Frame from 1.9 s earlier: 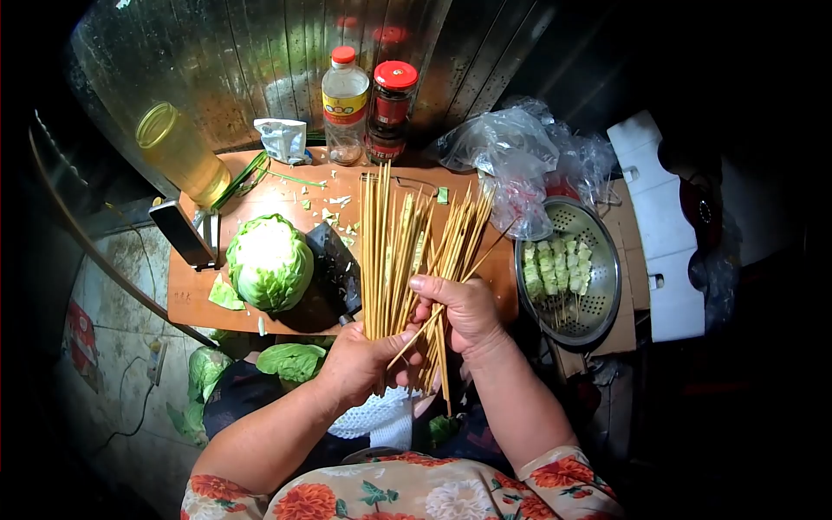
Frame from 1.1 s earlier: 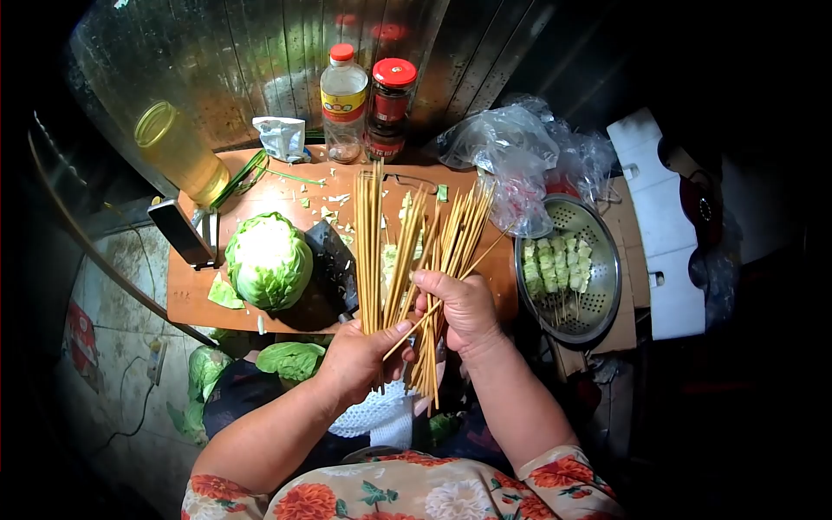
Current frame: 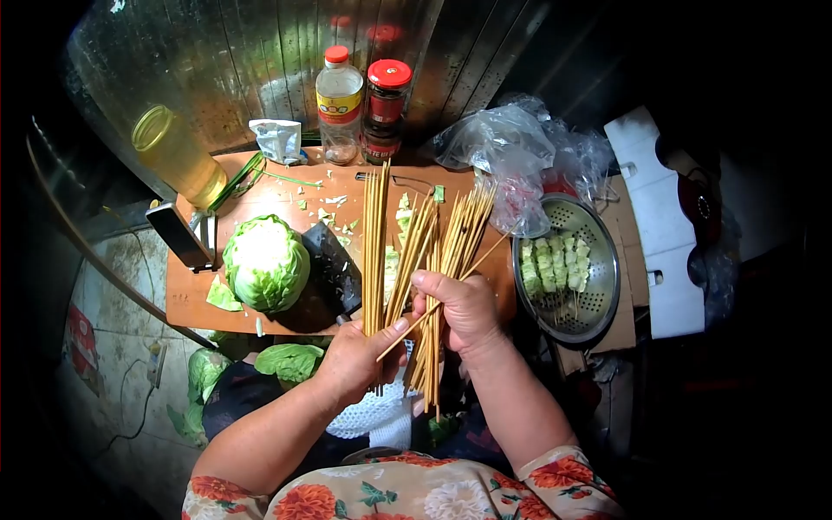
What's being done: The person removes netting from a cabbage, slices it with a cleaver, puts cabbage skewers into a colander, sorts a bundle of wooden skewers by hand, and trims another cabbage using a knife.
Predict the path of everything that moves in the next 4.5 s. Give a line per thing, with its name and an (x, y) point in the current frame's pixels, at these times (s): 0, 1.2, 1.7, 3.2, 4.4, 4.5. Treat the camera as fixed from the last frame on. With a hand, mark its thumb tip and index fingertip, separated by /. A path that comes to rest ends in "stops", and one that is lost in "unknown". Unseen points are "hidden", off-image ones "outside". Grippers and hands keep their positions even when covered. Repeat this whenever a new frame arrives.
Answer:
bundle of wooden skewers: (446, 286) (447, 287) (448, 287) (446, 285) (471, 231) (471, 232)
bundle of wooden skewers: (385, 276) (386, 274) (349, 269) (315, 252) (345, 252) (345, 254)
left hand: (403, 317)/(410, 336) (407, 325)/(411, 321) (383, 307)/(393, 312) (351, 278)/(366, 282) (380, 294)/(387, 299) (381, 297)/(388, 300)
right hand: (420, 277)/(418, 277) (417, 277)/(416, 274) (429, 270)/(424, 274) (427, 270)/(424, 266) (462, 220)/(477, 205) (464, 221)/(477, 206)

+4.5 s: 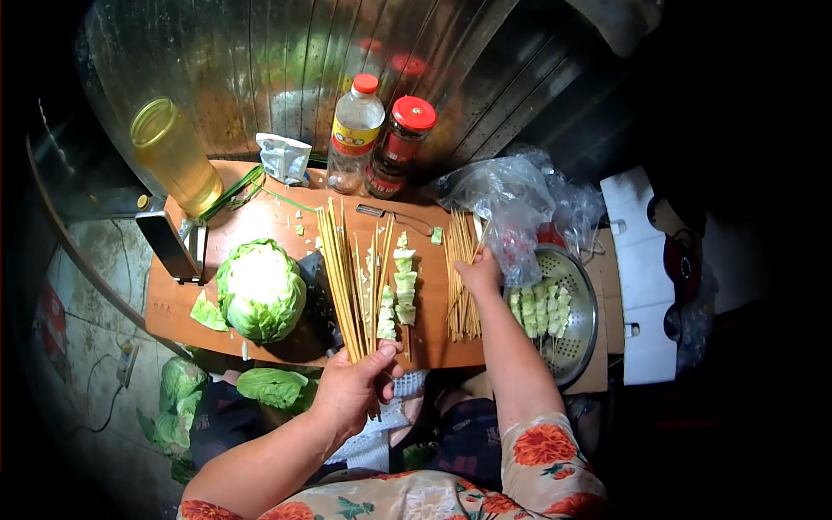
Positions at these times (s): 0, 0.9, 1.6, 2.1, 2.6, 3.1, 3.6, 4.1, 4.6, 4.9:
bundle of wooden skewers: (355, 302) (358, 299) (376, 311) (472, 370) (516, 419) (513, 425) (505, 400) hidden hidden hidden
left hand: (390, 348)/(394, 350) (392, 349)/(398, 350) (405, 358)/(407, 359) (465, 449)/(462, 441) (448, 425)/(445, 425) (453, 419)/(450, 422) (458, 416)/(454, 417) (452, 416)/(449, 414) (414, 373)/(416, 370) (336, 330)/(342, 327)
right hand: (458, 264)/(472, 250) (461, 266)/(476, 245) (427, 307)/(428, 290) (456, 392)/(437, 398) (511, 416)/(507, 425) (502, 421)/(506, 428) (495, 393)/(495, 400) (494, 400)/(500, 395) (499, 397)/(506, 388) (450, 365)/(455, 353)

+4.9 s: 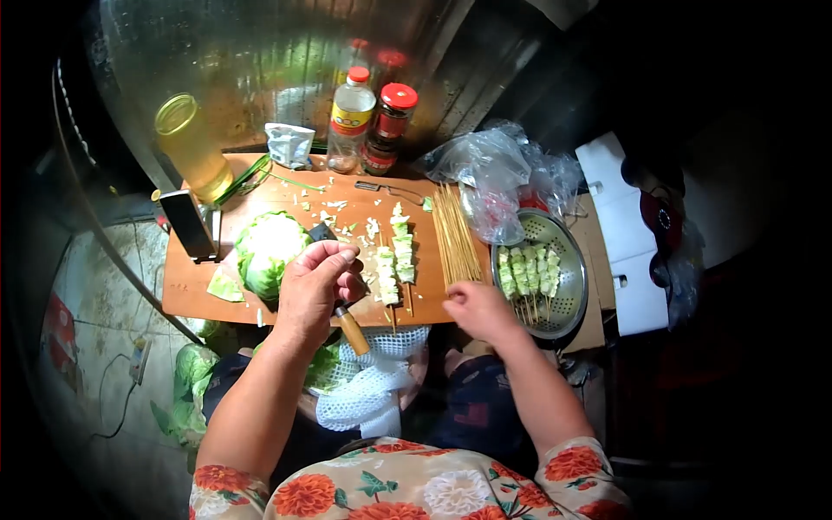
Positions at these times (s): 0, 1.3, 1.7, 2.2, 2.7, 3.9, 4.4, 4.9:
cabbage skewer: (403, 247) (515, 241) (556, 278) (555, 272) stops
left hand: (347, 253)/(352, 252) (381, 260)/(383, 260) (406, 271)/(408, 271) (417, 278)/(418, 278) (419, 283)/(421, 282) stops
right hand: (447, 304)/(451, 295) (513, 276)/(510, 285) (556, 308)/(557, 313) (546, 305)/(546, 304) (545, 302)/(547, 303) (548, 282)/(550, 286) (543, 282)/(547, 286) (550, 279)/(551, 282)

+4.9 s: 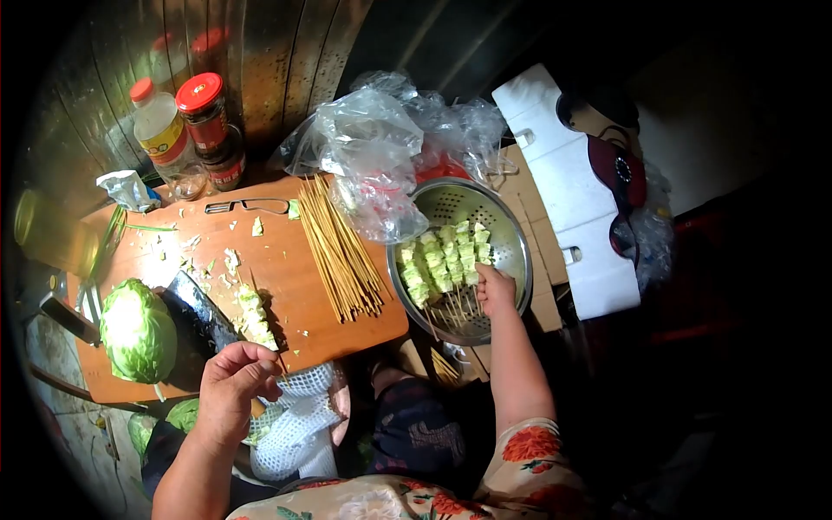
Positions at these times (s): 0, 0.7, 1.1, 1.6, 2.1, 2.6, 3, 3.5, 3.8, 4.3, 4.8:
cabbage skewer: (255, 317) (255, 317) (255, 317) (255, 317) (255, 317) (255, 317) (255, 317) (285, 271) (292, 271) stops
head of cabbage: (138, 331) (138, 331) (138, 331) (138, 331) (138, 331) (141, 333) (147, 329) (159, 356) (164, 351) (150, 364) (181, 445)
left hand: (266, 364)/(267, 363) (263, 361)/(266, 359) (262, 361)/(265, 360) (224, 381)/(229, 376) (140, 391)/(142, 380) (106, 329)/(85, 307) (131, 336)/(103, 309) (140, 377)/(111, 332) (153, 384)/(114, 334) (130, 412)/(106, 351) (172, 506)/(124, 423)
right hand: (477, 266)/(479, 269) (468, 268)/(473, 271) (460, 269)/(461, 270) (324, 433)/(323, 429) (275, 448)/(278, 439) (244, 410)/(255, 390) (228, 400)/(244, 378) (255, 342)/(267, 313) (184, 381)/(187, 329) (178, 399)/(166, 339) (240, 488)/(187, 437)

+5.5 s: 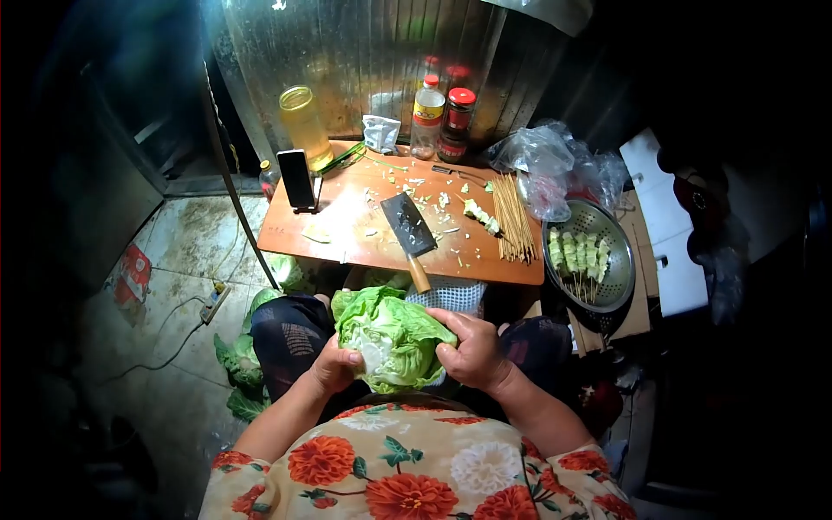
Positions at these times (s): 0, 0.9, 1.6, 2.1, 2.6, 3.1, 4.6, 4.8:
head of cabbage: (390, 341) (394, 321) (415, 335) (456, 315) (449, 313) (423, 322) (436, 316) (444, 316)
left hand: (362, 356)/(386, 317) (363, 335)/(385, 312) (362, 310)/(385, 310) (411, 343)/(389, 312) (430, 344)/(409, 309) (408, 352)/(386, 314) (381, 347)/(394, 315) (376, 341)/(384, 315)
right hand: (444, 342)/(433, 310) (461, 317)/(465, 298) (436, 351)/(440, 318) (496, 322)/(463, 309) (476, 330)/(461, 311) (433, 360)/(464, 304) (477, 331)/(454, 315) (486, 323)/(454, 311)

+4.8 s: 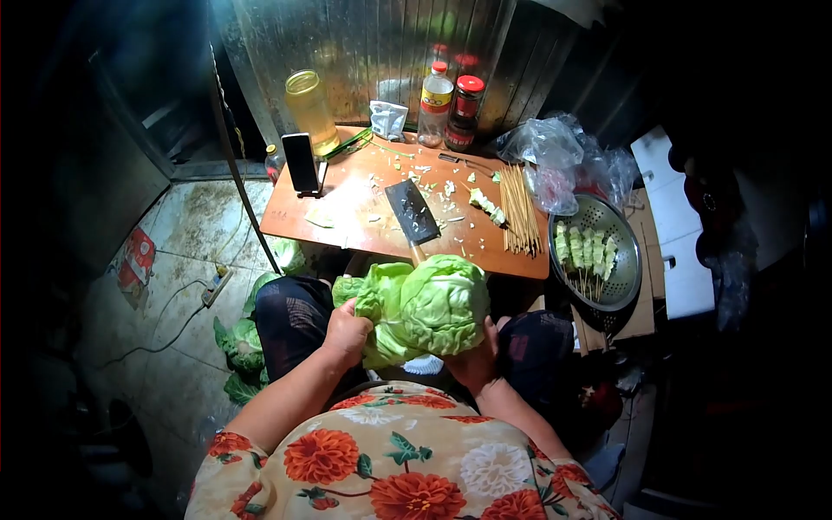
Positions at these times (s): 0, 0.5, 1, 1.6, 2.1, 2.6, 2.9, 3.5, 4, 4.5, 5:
head of cabbage: (443, 305) (426, 307) (389, 321) (399, 336) (400, 340) (407, 342) (397, 336) (353, 307) (387, 309) (418, 299) (384, 209)
cabbage leaf: hidden hidden hidden hidden hidden (451, 304) (457, 301) (439, 323) (449, 312) stops
left hand: (372, 328)/(382, 302) (395, 309)/(382, 282) (355, 318)/(387, 299) (390, 341)/(387, 297) (393, 354)/(388, 304) (387, 356)/(398, 300) (359, 333)/(401, 300) (306, 289)/(357, 270) (340, 277)/(399, 287) (390, 261)/(396, 257) (351, 189)/(366, 200)
right hand: (485, 314)/(453, 301) (458, 327)/(442, 309) (436, 324)/(439, 300) (426, 335)/(423, 298) (430, 335)/(424, 309) (448, 298)/(433, 294) (454, 279)/(443, 276) (465, 298)/(468, 294) (436, 290)/(414, 263) (460, 276)/(422, 274) (422, 200)/(413, 209)

